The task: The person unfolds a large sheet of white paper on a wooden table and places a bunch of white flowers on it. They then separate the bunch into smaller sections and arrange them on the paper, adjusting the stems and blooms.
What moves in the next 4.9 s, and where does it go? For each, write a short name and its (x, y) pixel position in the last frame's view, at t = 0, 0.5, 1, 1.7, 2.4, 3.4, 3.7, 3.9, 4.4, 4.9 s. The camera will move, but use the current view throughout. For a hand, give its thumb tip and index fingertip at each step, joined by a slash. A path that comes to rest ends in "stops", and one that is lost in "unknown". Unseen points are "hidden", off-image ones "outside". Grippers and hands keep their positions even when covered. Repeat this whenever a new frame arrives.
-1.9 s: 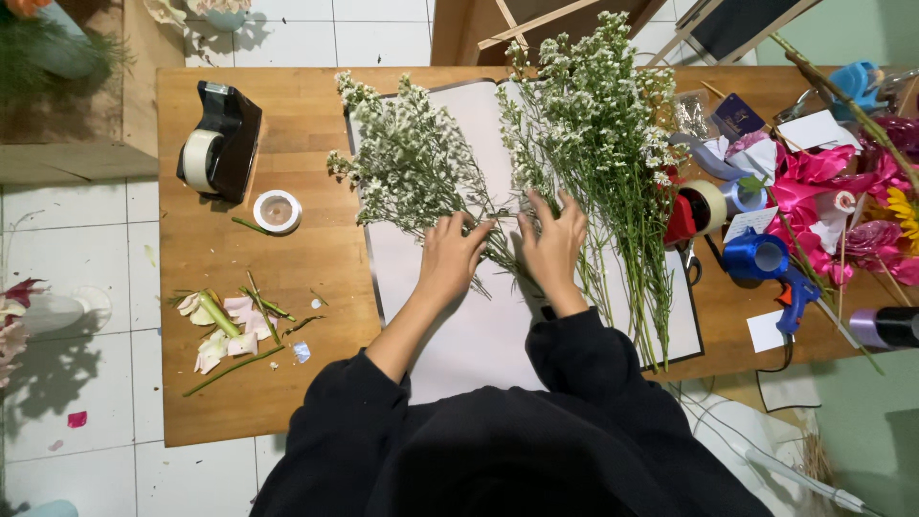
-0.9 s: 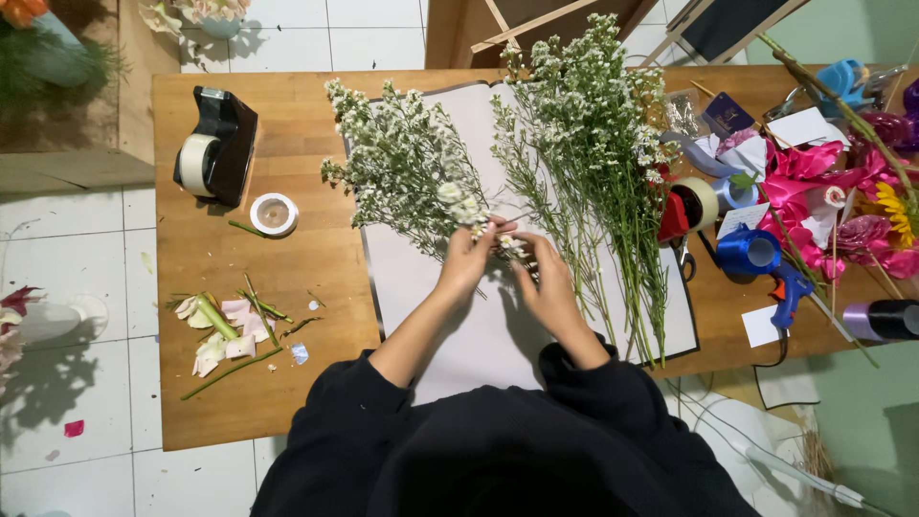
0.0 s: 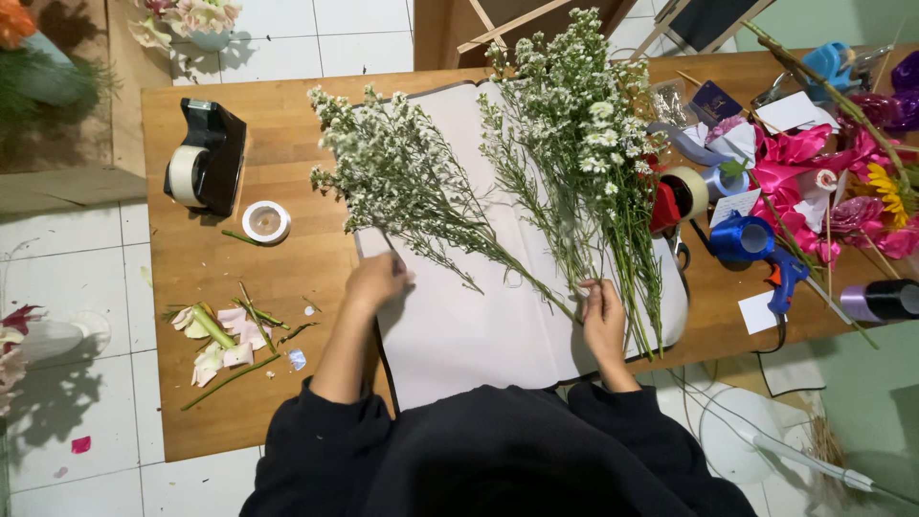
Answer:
white flower sprig: (600, 165) (560, 198) (629, 82) hidden hidden hidden hidden hidden hidden hidden
thin leafy white flower sprigs: (520, 169) (520, 169) (520, 169) (513, 166) (480, 134) (450, 137) (427, 166) (424, 180) hidden hidden
left hand: (408, 282)/(403, 277) (497, 258)/(508, 234) (467, 238)/(471, 228) (461, 218)/(465, 204) (476, 232)/(478, 221) (373, 229)/(390, 219) (373, 245)/(377, 239) (421, 270)/(418, 258) (451, 242)/(446, 238) (460, 243)/(450, 243)
right hand: (598, 289)/(580, 287) (624, 303)/(610, 295) (639, 244)/(618, 236) (525, 219)/(535, 212) (552, 209)/(549, 202) (534, 188)/(529, 178) (487, 205)/(480, 196) (480, 212)/(479, 197) (493, 302)/(490, 286) (586, 228)/(604, 229)

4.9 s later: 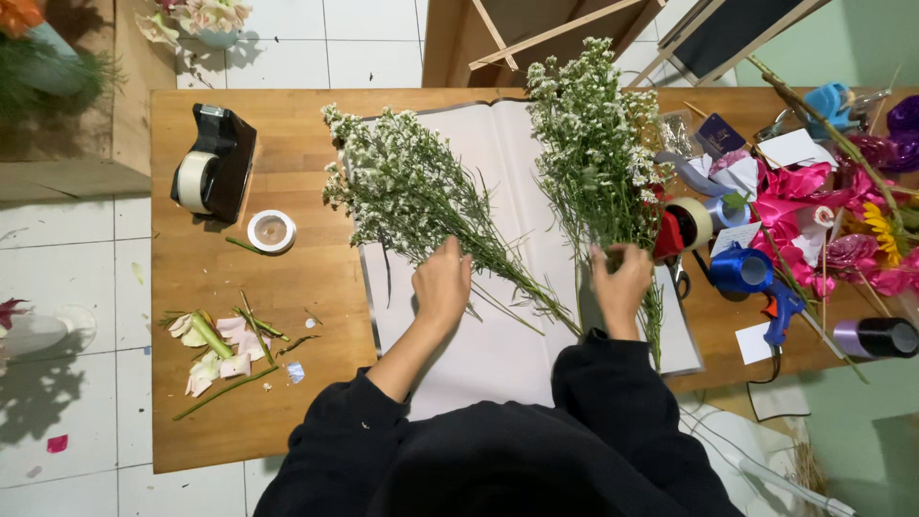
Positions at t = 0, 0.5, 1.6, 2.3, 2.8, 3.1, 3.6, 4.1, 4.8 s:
long-stemmed bunch of white flowers: hidden hidden hidden hidden hidden hidden (625, 193) (642, 167) (663, 177)
few white flower stems: (610, 165) (598, 144) (454, 157) (434, 188) (469, 177) (440, 186) hidden hidden hidden
left hand: (469, 260)/(460, 259) (466, 276)/(472, 249) (475, 246)/(473, 231) (430, 246)/(424, 247) (423, 233)/(419, 242) (442, 238)/(444, 221) (480, 263)/(483, 233) (482, 269)/(481, 249) (504, 265)/(501, 244)
right hand: (593, 250)/(612, 252) (610, 252)/(609, 247) (534, 261)/(515, 256) (518, 265)/(512, 252) (544, 261)/(533, 247) (520, 266)/(507, 252) (617, 250)/(644, 252) (672, 260)/(674, 263) (696, 293)/(719, 280)

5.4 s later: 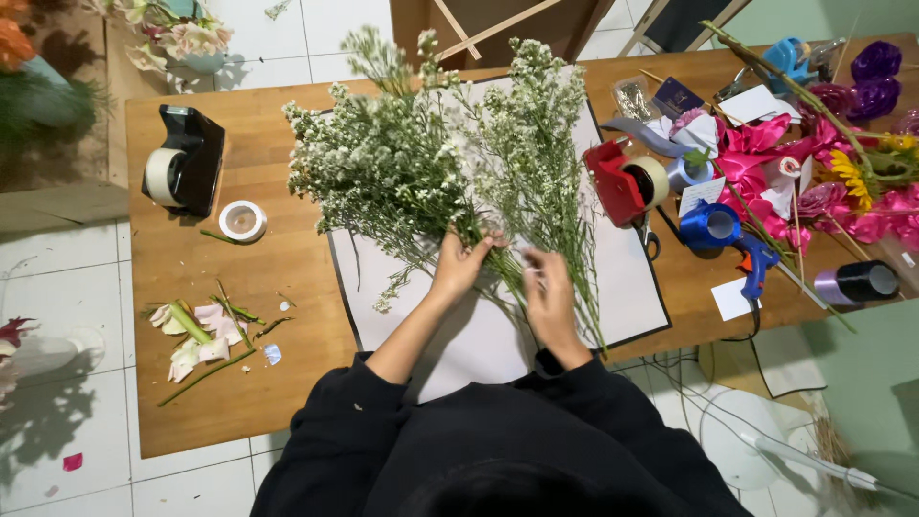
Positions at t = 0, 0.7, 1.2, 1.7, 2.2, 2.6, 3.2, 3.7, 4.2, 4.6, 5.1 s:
long-stemmed bunch of white flowers: (416, 158) (360, 133) (225, 113) (250, 199) (262, 234) stops
leafy white flower stems: hidden (676, 140) (523, 135) (429, 202) (430, 215) (430, 215) (430, 215) (430, 215) (420, 193) (533, 114) (500, 119)
left hand: (491, 235)/(475, 220) (439, 209)/(439, 202) (248, 195)/(265, 199) (239, 281)/(245, 281) (219, 369)/(198, 334) (383, 291)/(384, 259) (447, 228)/(441, 219) (432, 213)/(428, 208) (452, 185)/(453, 182) (402, 178)/(413, 169) (430, 212)/(436, 189)
right hand: (527, 270)/(521, 251) (657, 265)/(655, 266) (571, 236)/(558, 245) (510, 260)/(499, 244) (535, 267)/(539, 231) (557, 144)/(553, 121) (416, 98)/(381, 59) (415, 30)/(401, 28) (478, 264)/(494, 241) (550, 235)/(543, 205) (506, 187)/(523, 170)

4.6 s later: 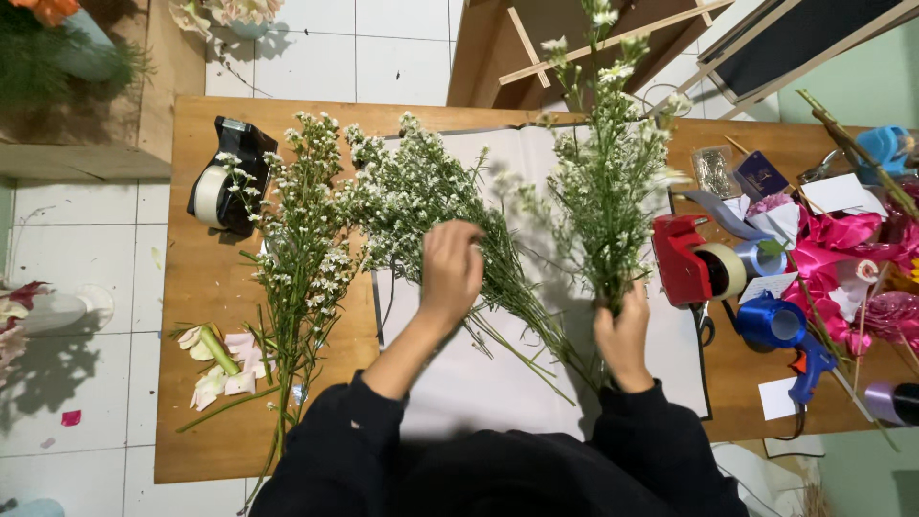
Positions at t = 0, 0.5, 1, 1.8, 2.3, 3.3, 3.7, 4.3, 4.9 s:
small dense bunch of white flowers: (615, 198) (615, 198) (615, 198) (615, 198) (613, 193) (661, 157) (537, 150) (576, 116) (609, 193)
leafy white flower stems: (603, 165) (570, 169) (444, 217) hidden hidden hidden hidden hidden hidden
left hand: (471, 244)/(485, 238) (483, 265)/(494, 242) (481, 285)/(493, 262) (477, 250)/(492, 228) (533, 302)/(535, 278) (562, 339)/(568, 323) (589, 315)/(576, 278) (490, 283)/(482, 265) (493, 285)/(488, 256)
right hand: (608, 312)/(607, 281) (577, 265)/(598, 249) (518, 297)/(528, 247) (590, 300)/(570, 282) (597, 285)/(632, 269) (715, 300)/(717, 275) (612, 307)/(622, 284) (603, 268)/(605, 261) (630, 273)/(652, 254)

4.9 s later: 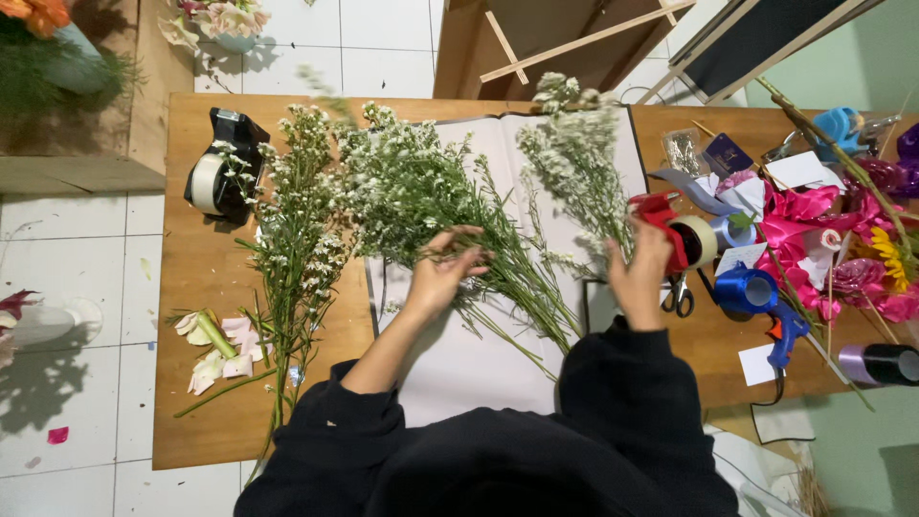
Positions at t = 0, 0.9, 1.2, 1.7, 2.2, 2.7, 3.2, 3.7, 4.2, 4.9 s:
small dense bunch of white flowers: (586, 172) (586, 181) (586, 180) (611, 176) (593, 95) (581, 77) (420, 108) (405, 160) (375, 149) (363, 162)
left hand: (480, 252)/(474, 226) (470, 258)/(467, 232) (469, 246)/(484, 231) (550, 306)/(546, 277) (591, 329)/(580, 305) (542, 320)/(558, 271) (494, 225)/(502, 230) (485, 261)/(469, 249) (448, 274)/(446, 251) (462, 298)/(467, 276)
right hand: (608, 241)/(626, 220) (550, 277)/(541, 263) (618, 269)/(636, 251) (673, 276)/(689, 275) (655, 227)/(647, 223) (578, 206)/(562, 193) (488, 230)/(480, 213) (488, 250)/(483, 247) (579, 230)/(569, 227) (458, 292)/(458, 270)

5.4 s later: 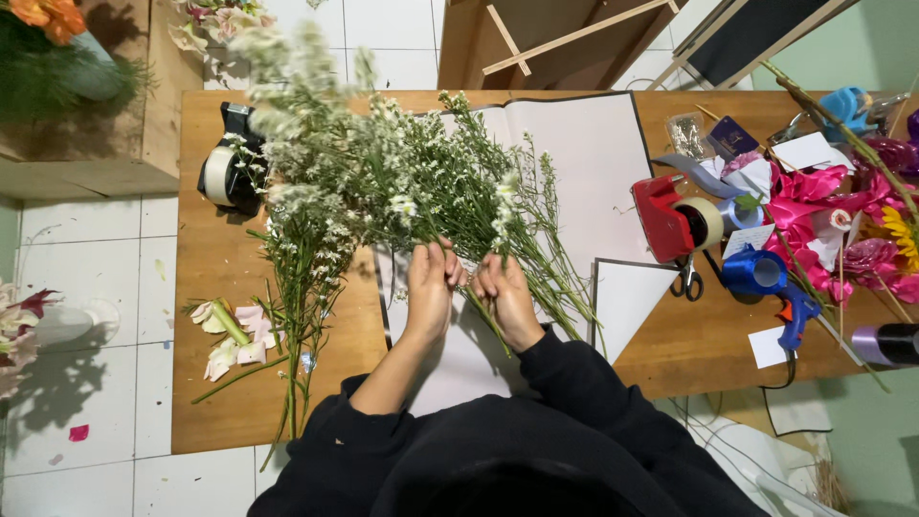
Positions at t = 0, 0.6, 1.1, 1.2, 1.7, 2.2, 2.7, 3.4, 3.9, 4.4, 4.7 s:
small dense bunch of white flowers: (337, 144) (208, 94) (301, 135) (310, 130) (395, 127) (541, 81) (451, 167) (425, 196) stops
left hand: (430, 243)/(449, 244) (395, 218)/(411, 210) (453, 253)/(449, 237) (459, 257)/(453, 241) (499, 272)/(491, 257) (456, 227)/(443, 205) (458, 239)/(443, 223) (430, 236)/(430, 230) (493, 246)/(493, 220) (496, 232)/(494, 208) (488, 237)/(496, 211)
right hand: (497, 256)/(486, 263) (619, 191)/(598, 195) (544, 230)/(551, 214) (551, 263)/(566, 239) (562, 286)/(576, 246) (594, 252)/(571, 255) (521, 261)/(528, 274) (527, 259)/(529, 279) (585, 273)/(593, 267) (638, 330)/(664, 335) (750, 291)/(762, 301)

